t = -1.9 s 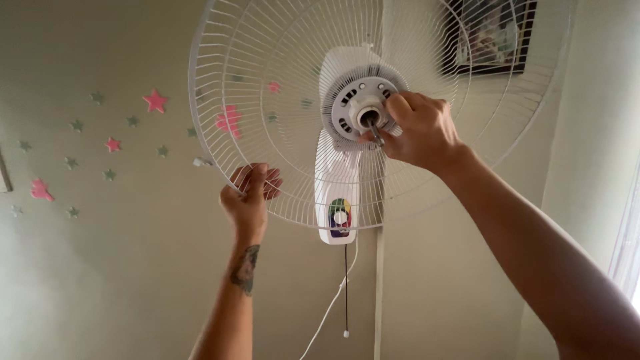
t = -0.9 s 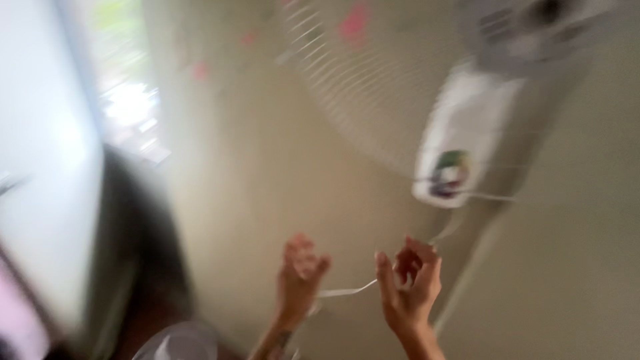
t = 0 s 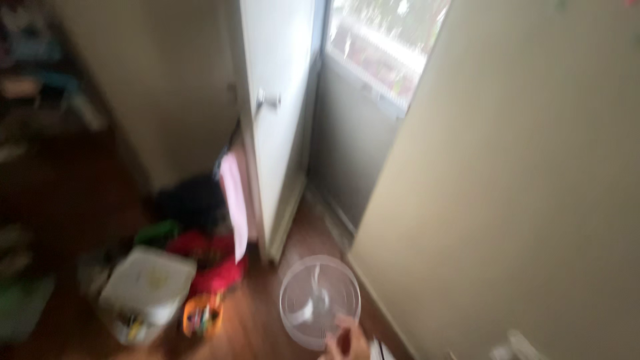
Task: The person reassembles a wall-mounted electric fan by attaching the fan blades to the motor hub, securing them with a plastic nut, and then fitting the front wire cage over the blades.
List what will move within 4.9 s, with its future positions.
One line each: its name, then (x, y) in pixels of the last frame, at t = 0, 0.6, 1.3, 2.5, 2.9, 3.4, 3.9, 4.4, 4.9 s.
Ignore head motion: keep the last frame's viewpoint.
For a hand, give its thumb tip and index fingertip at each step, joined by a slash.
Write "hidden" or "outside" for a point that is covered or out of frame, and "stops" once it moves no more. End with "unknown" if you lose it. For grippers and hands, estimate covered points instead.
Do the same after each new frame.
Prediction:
clear plastic fan blade: (320, 299) (320, 299) (320, 299) (339, 264) (322, 246) (314, 246) (315, 250) (328, 265) (385, 289)
white plastic nut: (306, 313) (306, 313) (306, 313) (306, 313) (306, 313) (332, 278) (342, 258) (362, 262) (468, 352)
left hand: (343, 353)/(339, 341) (306, 306)/(306, 301) (319, 289)/(317, 285) (331, 281)/(323, 254) (320, 262)/(312, 248) (315, 261)/(304, 248) (317, 265)/(305, 251) (330, 283)/(318, 264) (379, 319)/(366, 282)
right hand: (325, 321)/(334, 305) (323, 299)/(333, 291) (343, 291)/(350, 283) (341, 274)/(346, 257) (333, 265)/(334, 256) (332, 281)/(329, 272) (351, 255)/(339, 248) (365, 258)/(362, 252) (452, 329)/(456, 309)

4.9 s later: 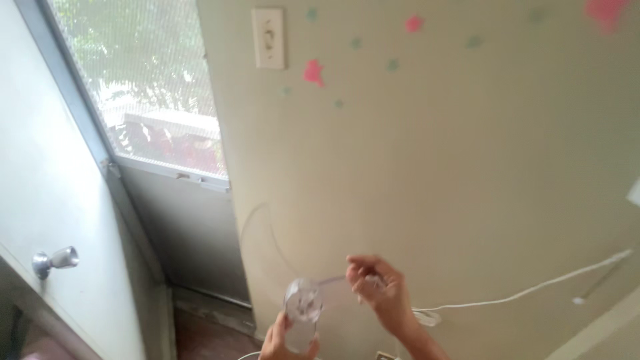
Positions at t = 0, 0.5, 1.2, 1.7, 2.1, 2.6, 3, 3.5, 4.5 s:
clear plastic fan blade: (304, 300) (502, 331) hidden hidden hidden hidden hidden hidden hidden
white plastic nut: (373, 287) outside hidden hidden hidden hidden hidden hidden hidden
left hand: (313, 331)/(283, 305) outside/(428, 333) outside unknown
right hand: (357, 281)/(351, 263) outside/(629, 312) unknown

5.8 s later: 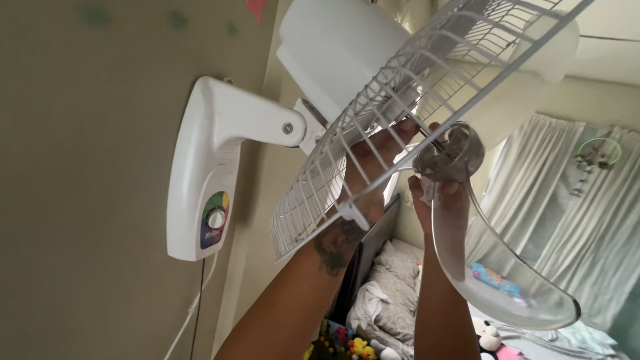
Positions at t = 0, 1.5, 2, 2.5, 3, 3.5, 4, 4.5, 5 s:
clear plastic fan blade: (449, 153) (454, 141) (451, 139) (454, 138) (451, 133) (448, 134) (447, 135) (444, 131) (440, 131)
white plastic nut: (429, 190) (439, 186) (442, 185) (444, 185) (444, 183) (444, 184) (440, 183) hidden hidden
left hand: (398, 121)/(402, 120) (416, 117)/(420, 114) (380, 110)/(408, 111) (413, 113)/(412, 101) (395, 114)/(408, 104) (410, 114)/(415, 113) (414, 112)/(418, 120) (415, 117)/(418, 120) (415, 114)/(421, 115)
right hand: (457, 186)/(451, 145) (462, 170)/(451, 127) (470, 157)/(443, 130) (463, 168)/(451, 134) (460, 156)/(443, 132) (454, 154)/(442, 136) (446, 153)/(437, 130) (442, 156)/(433, 146) (438, 156)/(432, 145)

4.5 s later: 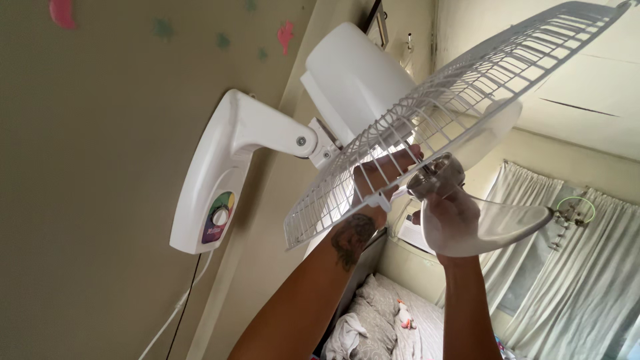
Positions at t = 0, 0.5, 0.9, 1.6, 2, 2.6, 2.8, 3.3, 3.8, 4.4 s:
clear plastic fan blade: (436, 178) (433, 178) (430, 176) (436, 168) (423, 164) (420, 160) (424, 157) (419, 161) (434, 169) (428, 177)
white plastic nut: hidden hidden hidden hidden hidden (421, 199) hidden hidden hidden (437, 206)
left hand: (413, 163)/(415, 166) (414, 161)/(418, 162) (413, 181)/(418, 181) (397, 61)/outside (387, 72)/(295, 19) (383, 76)/(298, 13) (387, 77)/(303, 15) (388, 79)/(297, 15) (380, 44)/(299, 11) (410, 248)/(402, 230)
right hand: (433, 199)/(426, 190) (430, 199)/(425, 189) (429, 190)/(429, 171) (448, 191)/(445, 155) (419, 168)/(413, 149) (428, 169)/(420, 150) (426, 167)/(421, 145) (434, 166)/(421, 147) (425, 190)/(445, 151) (410, 198)/(447, 162)

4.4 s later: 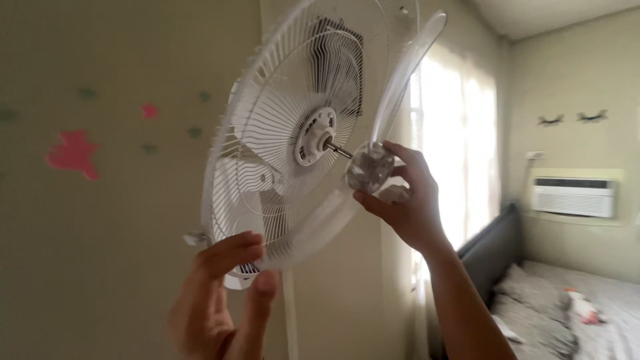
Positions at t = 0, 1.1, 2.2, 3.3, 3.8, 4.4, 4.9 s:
clear plastic fan blade: (370, 168) (406, 188) (370, 164) (354, 166) (375, 162) (368, 158) (363, 162)
white plastic nut: (394, 195) hidden (391, 190) (375, 193) hidden hidden hidden
left hand: (267, 270)/(258, 253) (330, 153)/(337, 151) (335, 151)/(343, 148) (331, 157)/(343, 151) (337, 152)/(354, 152) (311, 168)/(325, 146) (330, 151)/(342, 139)
right hand: (360, 198)/(384, 145) (410, 211)/(411, 160) (373, 196)/(381, 138) (354, 189)/(360, 143) (367, 179)/(380, 149) (365, 183)/(369, 155) (363, 180)/(361, 161)

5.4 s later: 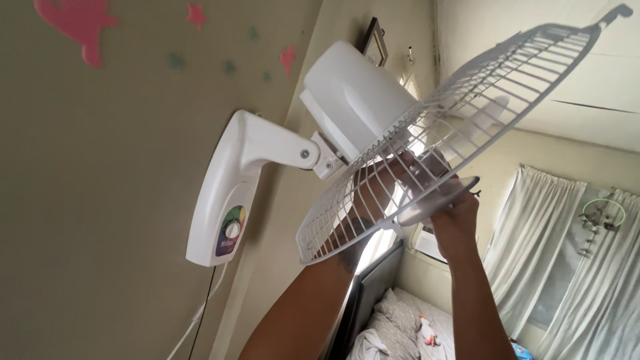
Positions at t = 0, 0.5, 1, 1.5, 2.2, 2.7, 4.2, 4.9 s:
clear plastic fan blade: (428, 172) (430, 167) (422, 162) (427, 163) (431, 159) (420, 153) (446, 144) (465, 160)
white plastic nut: hidden hidden hidden hidden hidden hidden (453, 181) (486, 229)
left hand: (408, 161)/(411, 153) (408, 165)/(412, 157) (403, 170)/(411, 163) (382, 180)/(395, 172) (385, 173)/(399, 163) (392, 156)/(403, 144) (468, 159)/(434, 134) (471, 188)/(423, 150)
right hand: (425, 200)/(427, 190) (433, 179)/(436, 155) (423, 174)/(431, 148) (423, 172)/(431, 148) (427, 170)/(433, 149) (417, 172)/(421, 148) (445, 168)/(458, 134) (510, 200)/(489, 178)

